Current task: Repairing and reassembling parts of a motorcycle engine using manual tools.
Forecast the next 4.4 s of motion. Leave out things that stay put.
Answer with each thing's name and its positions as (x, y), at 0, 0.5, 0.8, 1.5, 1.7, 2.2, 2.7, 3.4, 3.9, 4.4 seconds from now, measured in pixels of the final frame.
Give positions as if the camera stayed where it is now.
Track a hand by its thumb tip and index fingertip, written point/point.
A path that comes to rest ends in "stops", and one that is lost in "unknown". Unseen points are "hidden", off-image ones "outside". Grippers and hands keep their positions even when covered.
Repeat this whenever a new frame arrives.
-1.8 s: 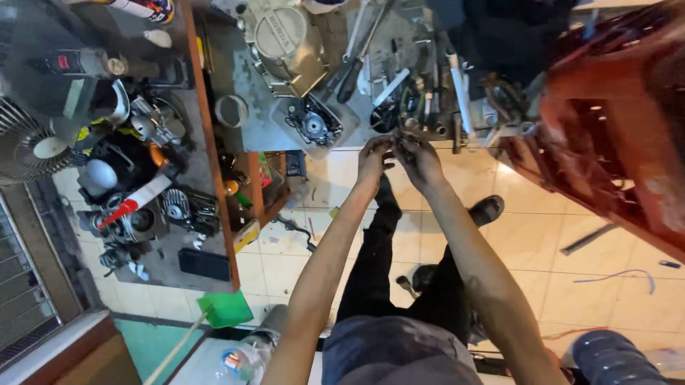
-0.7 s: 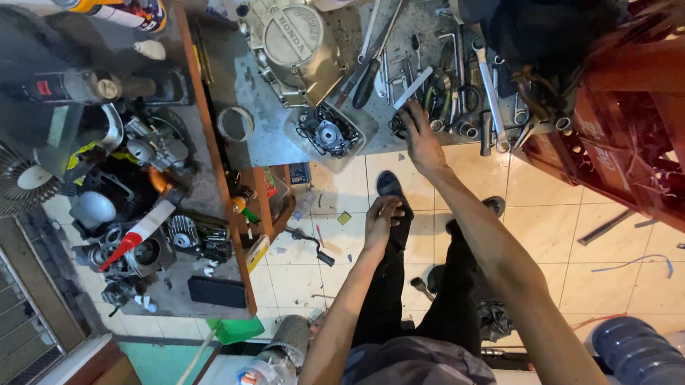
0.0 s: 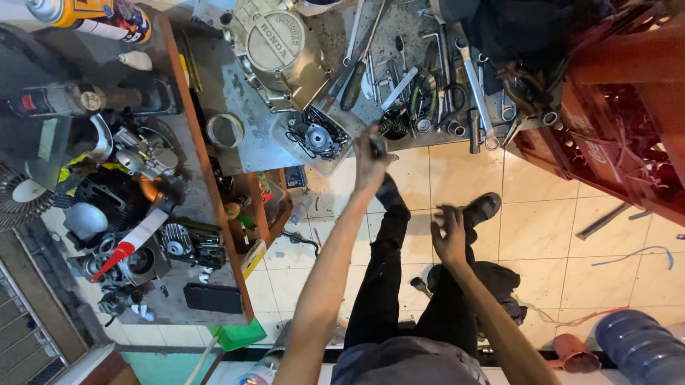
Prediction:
small square metal plate: (377, 145) (392, 126) (397, 120) (392, 121) (396, 124) (403, 117) (403, 117) (403, 117) hidden hidden
left hand: (389, 155)/(376, 127) (389, 125)/(376, 121) (393, 116)/(380, 114) (402, 134)/(389, 119) (405, 130)/(389, 107) (412, 135)/(389, 102) (411, 114)/(400, 88) (404, 262)/(394, 249) outside outside
right hand: (433, 220)/(438, 204) (440, 234)/(440, 225) (440, 239)/(439, 231) (429, 243)/(427, 237) (429, 243)/(427, 237) (434, 248)/(433, 241) (438, 253)/(438, 247) (479, 263)/(479, 253) outside outside

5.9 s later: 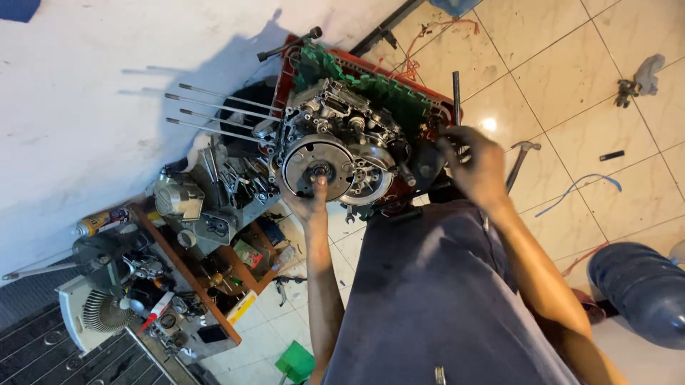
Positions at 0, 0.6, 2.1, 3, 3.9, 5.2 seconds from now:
long T-handle socket wrench: (456, 105) (458, 124) (518, 231) (465, 231) (446, 230) (460, 265)
black rubber mallet with wooden handle: (426, 163) (426, 163) (426, 163) (426, 163) (426, 163) (509, 158)
left hand: (323, 180)/(283, 163) (302, 191)/(283, 175) (452, 230)/(436, 180) (426, 287)/(398, 219) (423, 299)/(405, 273) (409, 336)/(383, 301)
right hand: (433, 150)/(437, 134) (445, 134)/(456, 121) (569, 280)/(576, 279) (478, 256)/(482, 246) (475, 257)/(477, 253) (479, 187)/(494, 162)

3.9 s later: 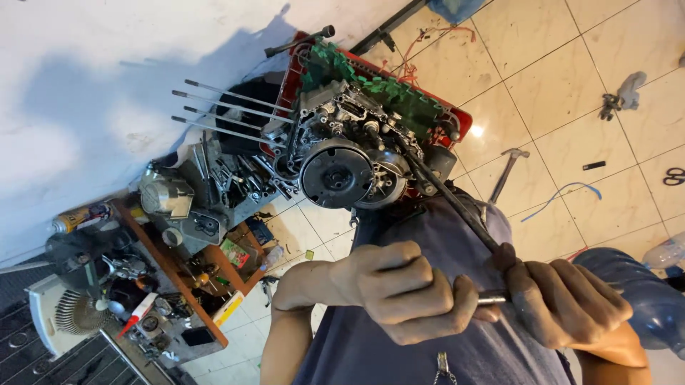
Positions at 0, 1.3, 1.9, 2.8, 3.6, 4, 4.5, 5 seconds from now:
long T-handle socket wrench: (479, 235) (539, 310) (526, 314) (556, 320) (598, 336) (584, 341) (583, 351) (551, 308)
black rubber mallet with wooden handle: (437, 165) (526, 169) (482, 170) (611, 227) (483, 253) (490, 307) (540, 258) (484, 337)
left hand: (485, 311)/(464, 282) (475, 351)/(441, 312) (482, 338)/(443, 311) (490, 354)/(447, 310) (488, 371)/(453, 302) (503, 366)/(465, 300) (514, 380)/(469, 307) (488, 311)/(455, 268)
right hand: (515, 264)/(519, 260) (497, 192)/(513, 167) (467, 189)/(483, 164) (581, 250)/(567, 242) (457, 261)/(460, 261) (432, 281)/(422, 290) (451, 238)/(447, 256) (454, 234)/(448, 249)

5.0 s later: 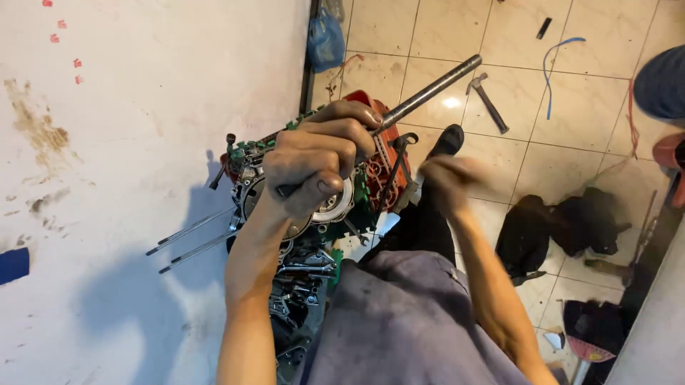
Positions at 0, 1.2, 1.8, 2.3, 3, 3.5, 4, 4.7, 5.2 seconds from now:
long T-handle socket wrench: (392, 118) (387, 100) (308, 75) (320, 97) (416, 126) (417, 143) (348, 161) (373, 146) (292, 119)
black rubber mallet with wooden handle: (557, 219) (591, 284) (393, 150) (515, 115) (613, 172) (585, 199) (479, 191) (506, 208) (464, 218)
left hand: (315, 165)/(320, 169) (382, 211)/(347, 192) (399, 164)/(351, 162) (401, 187)/(363, 183) (431, 146)/(443, 136) (386, 153)/(389, 124) (341, 167)/(342, 155) (343, 169)/(337, 142) (197, 125)/(247, 127)
right hand: (422, 164)/(432, 179) (469, 212)/(487, 216) (408, 204)/(411, 204) (466, 120)/(462, 122) (481, 168)/(466, 167) (503, 208)/(479, 172) (422, 208)/(396, 168) (458, 205)/(441, 188) (432, 170)/(434, 139)

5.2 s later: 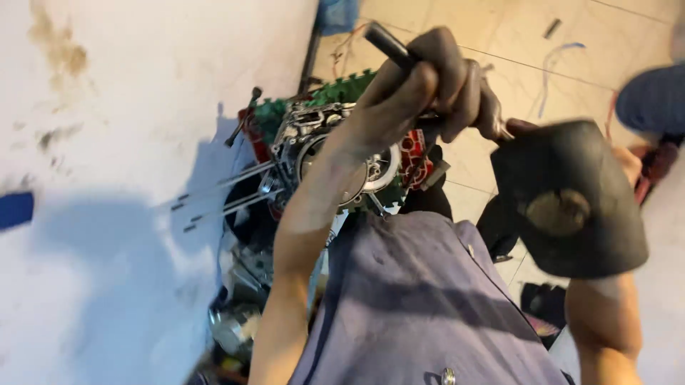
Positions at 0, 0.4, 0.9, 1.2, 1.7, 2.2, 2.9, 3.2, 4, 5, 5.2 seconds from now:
long T-handle socket wrench: (433, 83) (468, 117) (465, 132) (461, 132) (478, 134) (494, 151) (492, 141) (486, 145) (495, 138) (510, 144) (506, 148)
black rubber mallet with wooden handle: (567, 201) (556, 248) (511, 231) (597, 307) (542, 353) (489, 228) (445, 203) (448, 200) (480, 197) (525, 181) outside
left hand: (416, 69)/(439, 82) (424, 53)/(422, 103) (413, 72)/(416, 118) (292, 57)/(395, 124) (378, 31)/(415, 98) (383, 43)/(412, 114) (369, 34)/(400, 114) (376, 32)/(403, 112) (382, 24)/(405, 107) (387, 89)/(414, 143) (397, 78)/(422, 129)
right hand: (536, 154)/(547, 124) (502, 153)/(520, 136) (447, 182)/(464, 175) (479, 259)/(475, 262) (474, 245)/(467, 260) (443, 209)/(441, 230) (447, 233)/(447, 235) (451, 221)/(451, 227) (437, 201)/(448, 194) (447, 224)/(444, 233) (490, 295)/(487, 289)

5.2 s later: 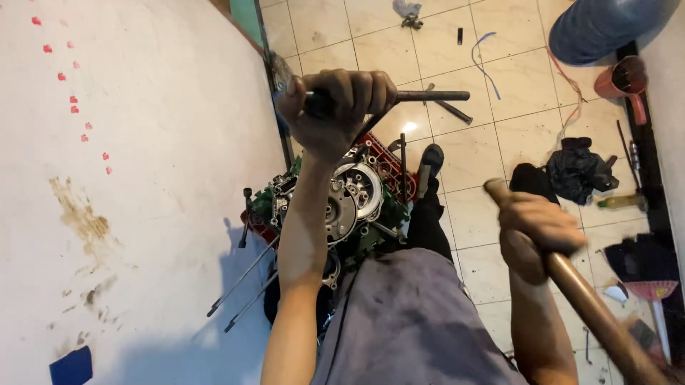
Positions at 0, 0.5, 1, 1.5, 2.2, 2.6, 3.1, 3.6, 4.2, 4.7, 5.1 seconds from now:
long T-handle socket wrench: (394, 97) (396, 74) (348, 40) (329, 49) (275, 96) (301, 170) (304, 143) (288, 152) (316, 181) (315, 169) (325, 175)
black rubber mallet with wooden handle: (589, 310) (424, 133) (572, 76) (408, 12) (279, 64) (274, 111) (305, 104) (348, 120) (232, 85) (252, 134) (188, 222)
left hand: (288, 89)/(338, 121) (342, 132)/(366, 132) (283, 89)/(323, 112) (318, 97)/(326, 96) (345, 94)/(346, 98) (343, 101)/(345, 90) (343, 109)/(324, 100) (332, 111)/(310, 104) (340, 122)/(337, 115) (343, 116)/(338, 102) (348, 109)/(345, 99)
right hand: (500, 236)/(500, 236) (427, 199)/(428, 208) (551, 89)/(538, 84) (406, 55)/(394, 38) (296, 88)/(294, 86) (291, 105)/(286, 108) (317, 103)/(313, 124) (373, 123)/(369, 135) (259, 101)/(256, 104) (273, 125)/(279, 120) (212, 230)/(210, 228)

